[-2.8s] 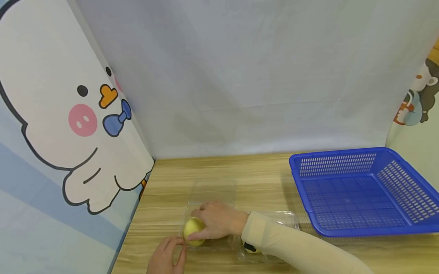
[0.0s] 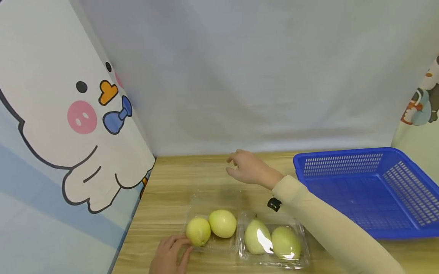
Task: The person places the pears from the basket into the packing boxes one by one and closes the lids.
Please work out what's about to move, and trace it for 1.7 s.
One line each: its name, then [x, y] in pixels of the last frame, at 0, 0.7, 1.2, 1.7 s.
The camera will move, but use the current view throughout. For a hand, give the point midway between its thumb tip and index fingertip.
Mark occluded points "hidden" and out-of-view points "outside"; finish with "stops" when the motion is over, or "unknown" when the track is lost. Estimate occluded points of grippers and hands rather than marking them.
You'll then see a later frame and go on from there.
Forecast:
right hand: [224, 165] [219, 233] [225, 241] [228, 239]

